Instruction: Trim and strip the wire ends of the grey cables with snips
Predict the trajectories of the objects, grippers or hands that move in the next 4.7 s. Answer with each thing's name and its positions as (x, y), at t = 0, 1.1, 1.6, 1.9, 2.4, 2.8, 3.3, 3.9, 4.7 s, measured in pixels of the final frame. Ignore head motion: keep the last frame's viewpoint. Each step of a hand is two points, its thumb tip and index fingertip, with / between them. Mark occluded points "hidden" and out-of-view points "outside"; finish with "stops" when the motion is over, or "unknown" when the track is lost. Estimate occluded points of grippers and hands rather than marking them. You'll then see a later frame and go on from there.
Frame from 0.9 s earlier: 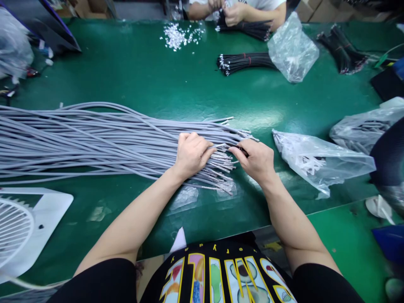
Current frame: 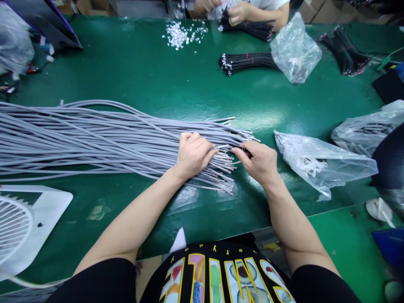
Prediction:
black thread snips: (242, 151) (242, 151) (240, 152) (239, 152) (238, 150) (243, 149) (235, 150) stops

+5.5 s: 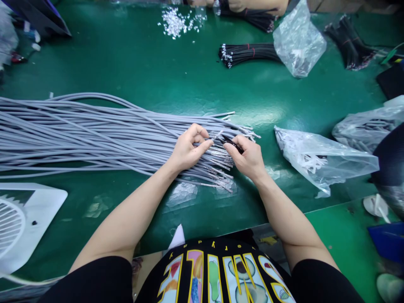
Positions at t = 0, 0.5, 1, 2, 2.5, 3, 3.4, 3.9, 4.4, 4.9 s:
black thread snips: (236, 146) (251, 142) (231, 148) (230, 147) (244, 152) (239, 148) (238, 148) (234, 148) (232, 148) (240, 142)
grey cable: (212, 140) (214, 143) (215, 148) (217, 147) (214, 141) (213, 146) stops
left hand: (213, 142)/(206, 138) (214, 145)/(209, 139) (216, 149)/(212, 141) (217, 147)/(211, 153) (214, 141)/(211, 145) (214, 147)/(211, 146) (215, 149)/(212, 147) (216, 148)/(211, 150) stops
right hand: (226, 144)/(233, 151) (231, 144)/(236, 145) (220, 150)/(223, 151) (226, 148)/(227, 149) (228, 163)/(227, 155) (230, 147)/(232, 141) (228, 148)/(229, 141) (225, 148)/(227, 144) (222, 149)/(223, 143) (228, 145)/(226, 138)

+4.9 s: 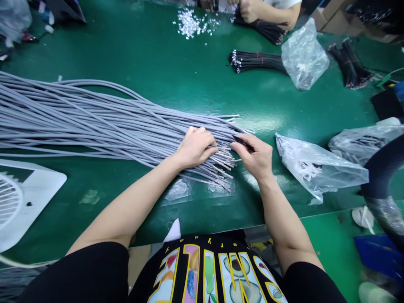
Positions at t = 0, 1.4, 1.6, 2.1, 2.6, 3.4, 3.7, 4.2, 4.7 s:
black thread snips: (244, 144) (235, 151) (235, 152) (235, 151) (245, 149) (236, 149) (235, 151) (241, 148) (235, 149)
right hand: (231, 145)/(230, 139) (224, 153)/(227, 150) (224, 153)/(227, 150) (224, 153)/(228, 151) (234, 150)/(238, 149) (225, 152)/(228, 151) (224, 153)/(229, 152) (231, 149)/(235, 148) (224, 150)/(228, 149)

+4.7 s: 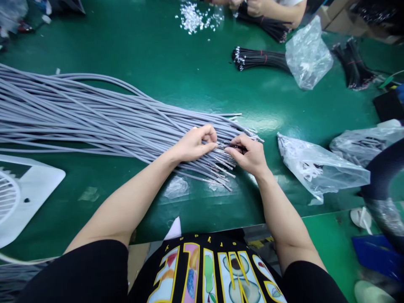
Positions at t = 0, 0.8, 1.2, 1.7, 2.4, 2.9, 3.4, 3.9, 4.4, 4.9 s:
black thread snips: (238, 148) (240, 147) (240, 155) (230, 151) (236, 146) (232, 141) (232, 138) (234, 138) (237, 139) (259, 134)
grey cable: (217, 145) (219, 143) (217, 143) (219, 144) (216, 146) (211, 153) (214, 136) (218, 136) (217, 136) (213, 124)
left hand: (218, 146)/(213, 143) (218, 143)/(223, 145) (217, 142)/(228, 131) (218, 143)/(227, 127) (218, 148)/(226, 120) (211, 153)/(226, 125) (217, 132)/(220, 122) (220, 140)/(222, 117) (220, 138)/(221, 120) (214, 128)/(218, 119)
right hand: (226, 149)/(231, 148) (229, 147)/(233, 147) (228, 151)/(233, 149) (231, 152)/(221, 147) (221, 160)/(220, 139) (216, 151)/(216, 157) (219, 139)/(217, 148) (215, 142)/(216, 128) (223, 137)/(219, 144) (240, 139)/(231, 121)

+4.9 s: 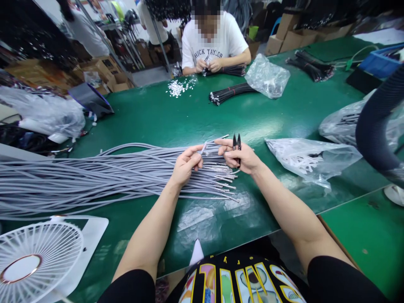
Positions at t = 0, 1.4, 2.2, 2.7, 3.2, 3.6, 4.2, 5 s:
black thread snips: (237, 147) (227, 158) (235, 148) (230, 165) (226, 162) (225, 170) (223, 153) (227, 156)
grey cable: (201, 151) (210, 160) (214, 163) (214, 166) (213, 170) (213, 171) (210, 164) (214, 171)
left hand: (202, 155)/(205, 147) (212, 161)/(212, 163) (213, 163)/(212, 167) (214, 168)/(211, 174) (214, 172)/(211, 177) (214, 172)/(208, 178) (211, 163)/(210, 166) (217, 175)/(218, 173)
right hand: (224, 156)/(214, 145) (225, 161)/(225, 170) (230, 147)/(226, 154) (223, 165)/(219, 165) (222, 164)/(219, 167) (225, 170)/(219, 173) (213, 167)/(217, 169) (216, 164)/(219, 168)

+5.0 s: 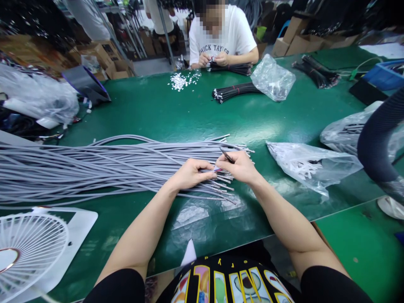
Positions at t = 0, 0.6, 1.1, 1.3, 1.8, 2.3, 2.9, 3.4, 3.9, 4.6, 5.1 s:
black thread snips: (228, 157) (231, 155) (227, 155) (224, 160) hidden hidden (223, 157) (281, 157) (357, 159) (228, 154) (227, 154)
grey cable: (213, 171) (213, 167) (213, 168) (209, 169) (203, 173) (203, 177) (206, 174) (214, 175) (209, 164) (210, 161) (210, 160)
left hand: (217, 175)/(217, 173) (215, 170)/(217, 168) (215, 169)/(212, 172) (211, 169)/(206, 172) (205, 169)/(202, 171) (208, 172)/(205, 172) (214, 170)/(208, 171) (216, 176)/(214, 171) (214, 167)/(210, 166) (212, 161)/(211, 165) (215, 162)/(212, 160)
right hand: (216, 164)/(219, 168) (220, 156)/(221, 163) (215, 158)/(218, 164) (215, 158)/(220, 166) (214, 170)/(222, 180) (212, 178)/(213, 184) (213, 165)/(214, 164) (268, 157)/(269, 162) (340, 154)/(327, 157) (212, 159)/(214, 160) (214, 158)/(214, 159)

